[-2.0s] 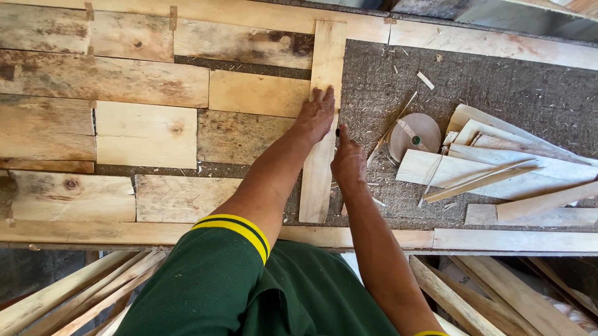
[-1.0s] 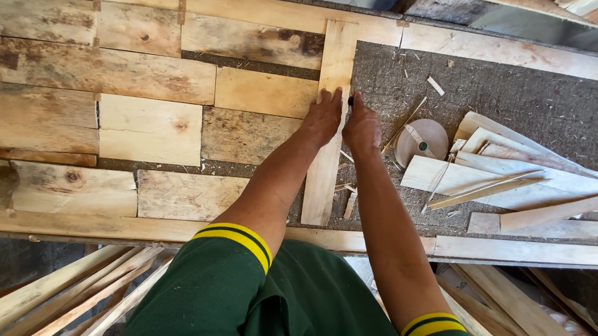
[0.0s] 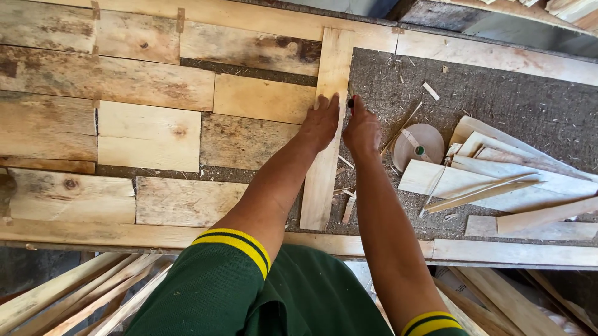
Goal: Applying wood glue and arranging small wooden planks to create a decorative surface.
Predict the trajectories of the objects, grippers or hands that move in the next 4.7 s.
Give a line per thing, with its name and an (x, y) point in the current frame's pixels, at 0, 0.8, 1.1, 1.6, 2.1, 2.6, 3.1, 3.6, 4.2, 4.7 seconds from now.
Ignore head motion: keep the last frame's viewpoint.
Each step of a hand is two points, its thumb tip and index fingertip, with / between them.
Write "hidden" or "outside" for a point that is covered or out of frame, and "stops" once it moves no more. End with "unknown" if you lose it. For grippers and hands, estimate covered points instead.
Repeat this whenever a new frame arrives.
red utility knife: (351, 104) (362, 138) (355, 102) (350, 108) (353, 166) (347, 110) (348, 118) (364, 157) (354, 171) (387, 193)
long pale wooden strip: (326, 129) (326, 129) (326, 129) (326, 129) (326, 129) (326, 129) (326, 129) (326, 129) (342, 146) (376, 161)
left hand: (328, 121)/(336, 102) (328, 119)/(337, 102) (326, 127)/(335, 107) (331, 118)/(337, 99) (328, 142)/(336, 107) (325, 139)/(334, 111) (329, 123)/(337, 97) (325, 141)/(333, 109) (303, 138)/(292, 112) (295, 140)/(280, 114)
right hand: (352, 117)/(356, 96) (360, 147)/(359, 136) (355, 116)/(359, 96) (354, 123)/(354, 102) (349, 176)/(360, 155) (350, 132)/(358, 103) (347, 136)/(352, 111) (357, 171)/(357, 154) (311, 192)/(351, 174) (341, 203)/(377, 187)

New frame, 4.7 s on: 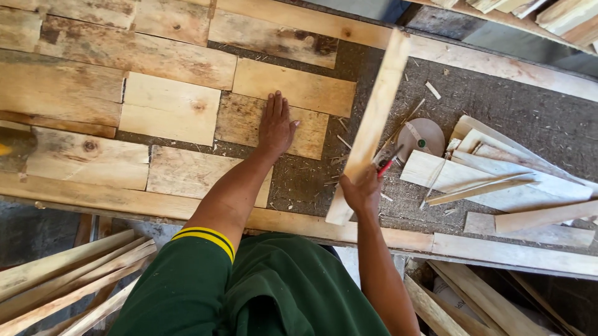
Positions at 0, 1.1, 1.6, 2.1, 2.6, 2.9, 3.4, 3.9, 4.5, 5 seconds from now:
red utility knife: (386, 166) (520, 201) (510, 196) (439, 162) (425, 157) (416, 154) (414, 153) (411, 160) (399, 170) (399, 170)
long pale wooden strip: (370, 128) (509, 161) (526, 160) stops
brown paper tape roll: (420, 143) (420, 143) (420, 143) (422, 146) (436, 139) stops
short piece of brown tape: hidden hidden hidden hidden hidden hidden (393, 142) (386, 160) (321, 220) (226, 231)
left hand: (297, 121)/(283, 97) (400, 136)/(398, 129) (399, 125)/(403, 124) (386, 135)/(392, 134) (390, 147)/(403, 139) (388, 146)/(400, 140) (398, 149)/(400, 146) (385, 165)/(388, 160) (321, 225)/(320, 222) (220, 239)/(224, 231)
right hand: (341, 176)/(377, 163) (471, 198)/(510, 203) (477, 200)/(503, 190) (443, 184)/(431, 173) (432, 178)/(430, 152) (432, 176)/(423, 153) (430, 180)/(418, 152) (417, 189)/(410, 164) (328, 212)/(321, 213) (233, 229)/(232, 225)

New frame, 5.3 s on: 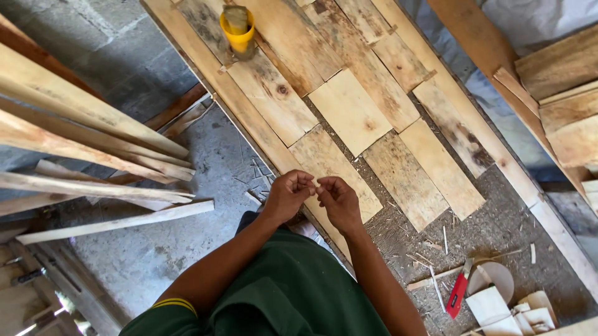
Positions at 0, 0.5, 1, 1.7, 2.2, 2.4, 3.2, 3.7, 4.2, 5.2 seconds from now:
short piece of brown tape: (316, 187) (280, 119) (224, 18) (240, 22) (235, 15) (240, 17) (250, 21) (231, 15) (236, 17) (230, 16)
left hand: (313, 189)/(312, 180) (276, 117)/(275, 108) (213, 21)/(206, 5) (237, 17)/(230, 22) (239, 16)/(227, 17) (235, 11)/(230, 17) (234, 13)/(228, 24) (226, 14)/(225, 14) (223, 17)/(222, 17) (228, 17)/(227, 18)
right hand: (319, 188)/(320, 184) (289, 120)/(288, 121) (234, 17)/(244, 7) (243, 17)/(251, 22) (240, 12)/(243, 17) (243, 17)/(245, 26) (255, 17)/(255, 20) (239, 13)/(240, 15) (246, 19)/(249, 17) (236, 14)/(252, 6)

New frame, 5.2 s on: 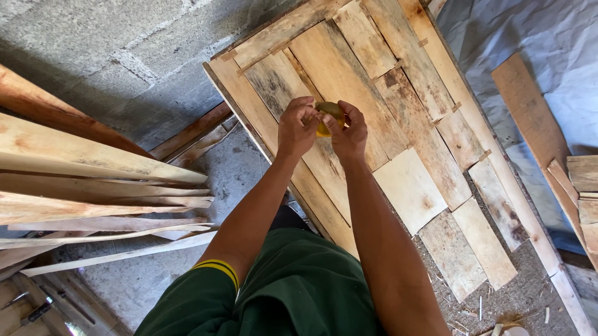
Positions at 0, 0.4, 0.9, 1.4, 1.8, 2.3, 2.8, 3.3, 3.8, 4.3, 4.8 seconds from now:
short piece of brown tape: (320, 113) (322, 113) (307, 113) (357, 168) (413, 205) (478, 226) (446, 203) stops
left hand: (319, 115)/(317, 116) (316, 113)/(315, 113) (303, 119)/(300, 118) (343, 166)/(340, 166) (392, 202)/(388, 201) (419, 225)/(425, 216) (412, 214)/(423, 204) (410, 212)/(426, 201) (413, 212)/(423, 200) stops
right hand: (327, 114)/(341, 103) (331, 120)/(339, 103) (343, 120)/(351, 111) (358, 173)/(357, 172) (412, 206)/(409, 206) (464, 221)/(464, 222) (441, 201)/(441, 201) (434, 197)/(435, 199) (431, 198)/(433, 200) (429, 200)/(435, 200) (430, 197)/(440, 198)

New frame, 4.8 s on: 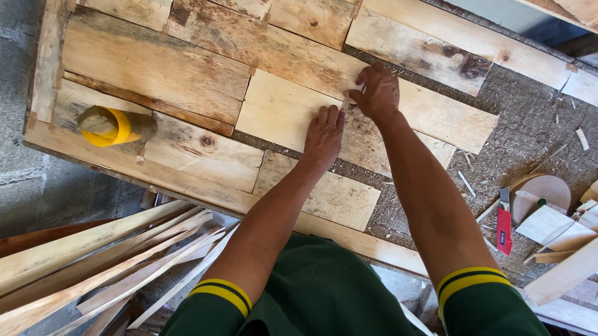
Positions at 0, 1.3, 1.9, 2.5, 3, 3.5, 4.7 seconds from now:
left hand: (334, 132)/(338, 109) (340, 138)/(336, 118) (341, 141)/(334, 123) (341, 140)/(333, 124) (339, 142)/(332, 125) (327, 156)/(317, 142) (243, 262)/(243, 256)
right hand: (346, 96)/(360, 89) (335, 118)/(357, 91) (345, 91)/(371, 64) (347, 92)/(377, 69) (336, 121)/(362, 93) (384, 200)/(404, 191) (313, 250)/(317, 243)

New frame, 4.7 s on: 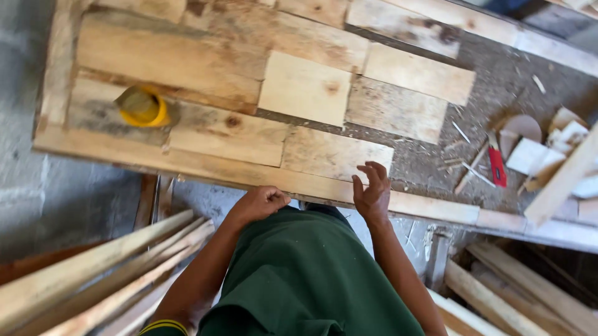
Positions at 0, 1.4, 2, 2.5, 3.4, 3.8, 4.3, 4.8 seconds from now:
red utility knife: (496, 162) (501, 140) (506, 168) (523, 152) (513, 125) (500, 124) (508, 144) (532, 155)
short piece of brown tape: hidden hidden hidden hidden hidden (492, 111) (485, 124) (462, 159)
left hand: (288, 200)/(285, 202) (462, 161)/(453, 152) (493, 116)/(498, 106) (482, 114)/(492, 112) (491, 113)/(500, 112) (483, 115)/(496, 109) (482, 126)/(484, 113) (461, 161)/(462, 150)
right hand: (354, 177)/(358, 168) (495, 151)/(498, 151) (503, 176)/(501, 172) (519, 160)/(521, 150) (516, 137)/(513, 130) (504, 136)/(502, 127) (501, 162)/(514, 147) (502, 164)/(513, 155)

